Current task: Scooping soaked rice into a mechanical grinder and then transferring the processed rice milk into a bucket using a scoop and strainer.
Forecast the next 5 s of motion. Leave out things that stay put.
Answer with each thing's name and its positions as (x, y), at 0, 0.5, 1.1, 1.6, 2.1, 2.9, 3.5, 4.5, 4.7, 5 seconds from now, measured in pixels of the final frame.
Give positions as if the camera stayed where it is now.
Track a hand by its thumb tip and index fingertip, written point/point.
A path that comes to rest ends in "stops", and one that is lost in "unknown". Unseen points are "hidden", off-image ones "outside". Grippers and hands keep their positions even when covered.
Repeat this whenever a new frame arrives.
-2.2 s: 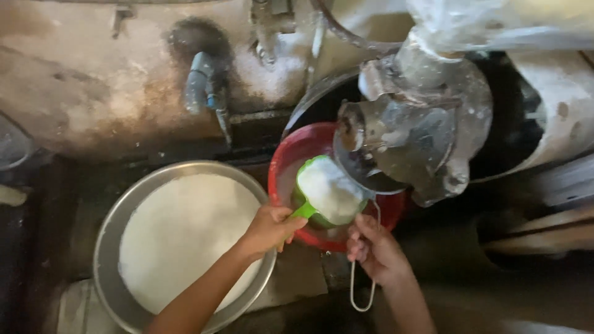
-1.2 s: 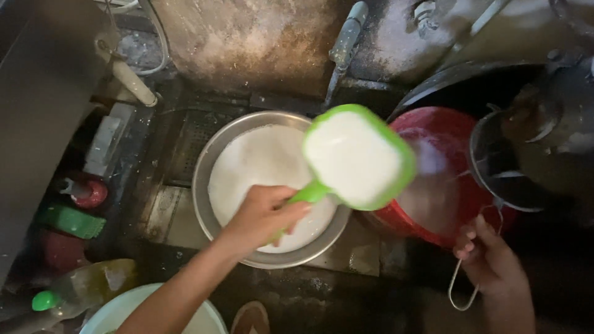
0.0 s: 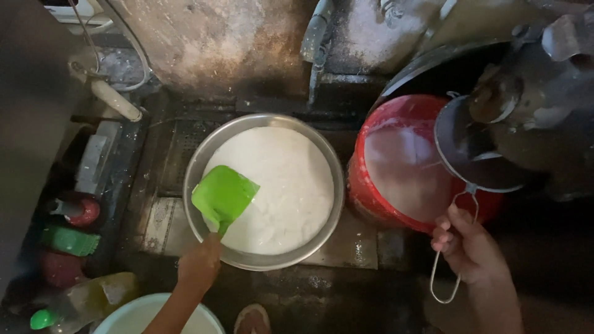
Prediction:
green plastic scoop: (224, 195) (228, 192) (406, 164) (400, 147) (408, 152) (440, 166) (426, 159) (253, 194) (244, 206) (224, 202)
metal mesh strainer with wire handle: (480, 150) (482, 151) (498, 150) (481, 143) (479, 141) (494, 145) (512, 157) (482, 147) stops
left hand: (217, 252)/(216, 242) (220, 241)/(220, 247) (357, 194)/(357, 189) (394, 184)/(394, 189) (409, 181)/(413, 175) (413, 186)/(401, 192) (385, 194)/(379, 194) (240, 226)/(241, 228) (239, 235)/(229, 245) (223, 251)/(221, 245)
right hand: (451, 207)/(453, 221) (450, 213)/(450, 221) (460, 208)/(455, 226) (450, 201)/(451, 214) (449, 200)/(450, 215) (460, 202)/(459, 220) (468, 200)/(461, 216) (457, 208)/(463, 222) stops

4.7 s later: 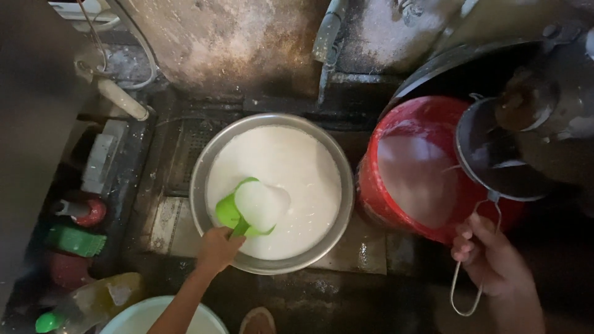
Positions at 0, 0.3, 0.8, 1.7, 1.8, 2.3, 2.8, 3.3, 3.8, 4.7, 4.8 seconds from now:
green plastic scoop: (249, 208) (229, 203) (222, 193) (436, 175) (430, 173) (409, 158) (433, 164) (471, 175) (444, 164) (293, 175) (276, 189)
metal mesh strainer with wire handle: (501, 153) (497, 152) (498, 151) (526, 157) (515, 155) (493, 146) (499, 148) (509, 152) (524, 152) (493, 149) (490, 148)
left hand: (243, 237)/(233, 248) (227, 253)/(226, 247) (217, 255)/(218, 231) (390, 191)/(376, 192) (391, 186)/(378, 183) (412, 196)/(417, 188) (423, 183)/(423, 178) (441, 191)/(428, 197) (404, 197)/(398, 202) (264, 224)/(266, 225) (253, 231)/(254, 234)
right hand: (472, 218)/(476, 231) (469, 215)/(474, 231) (469, 220)/(473, 232) (484, 218)/(483, 235) (479, 217)/(480, 236) (465, 210)/(465, 223) (470, 210)/(470, 218) (476, 212)/(479, 220) (487, 213)/(491, 222) (467, 211)/(470, 223) (466, 211)/(469, 224)

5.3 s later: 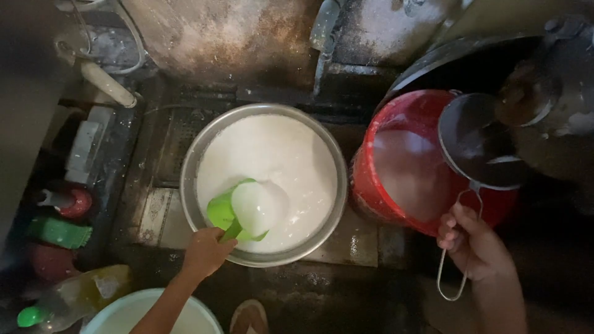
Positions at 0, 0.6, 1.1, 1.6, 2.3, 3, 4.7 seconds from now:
green plastic scoop: (239, 211) (222, 187) (259, 171) (408, 168) (381, 156) (413, 173) (271, 190)
metal mesh strainer with wire handle: (483, 145) (488, 145) (482, 144) (509, 147) (490, 142) (492, 150) (493, 147)
left hand: (235, 240)/(221, 251) (209, 255)/(218, 224) (243, 231)/(245, 230) (386, 193)/(376, 197) (413, 182)/(405, 182) (426, 182)/(421, 183) (250, 234)/(251, 240)
right hand: (455, 208)/(460, 218) (458, 209)/(462, 221) (450, 213)/(449, 214) (471, 207)/(469, 223) (459, 208)/(457, 221) (463, 207)/(464, 216) (463, 212)/(464, 225)

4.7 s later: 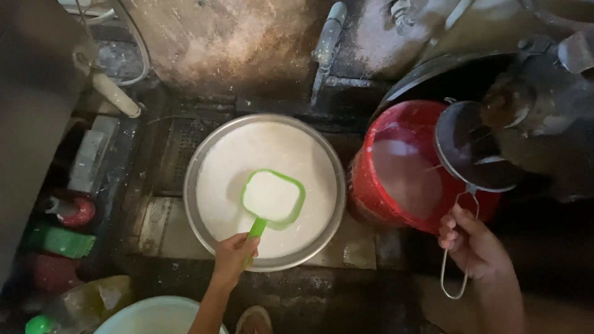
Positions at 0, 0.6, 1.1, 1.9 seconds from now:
green plastic scoop: (272, 198) hidden hidden (291, 207)
metal mesh strainer with wire handle: (479, 149) (475, 152) (474, 160) (475, 161)
right hand: (456, 209)/(458, 221) (437, 205)/(438, 207) (412, 181)/(408, 187) (407, 166)/(402, 174)

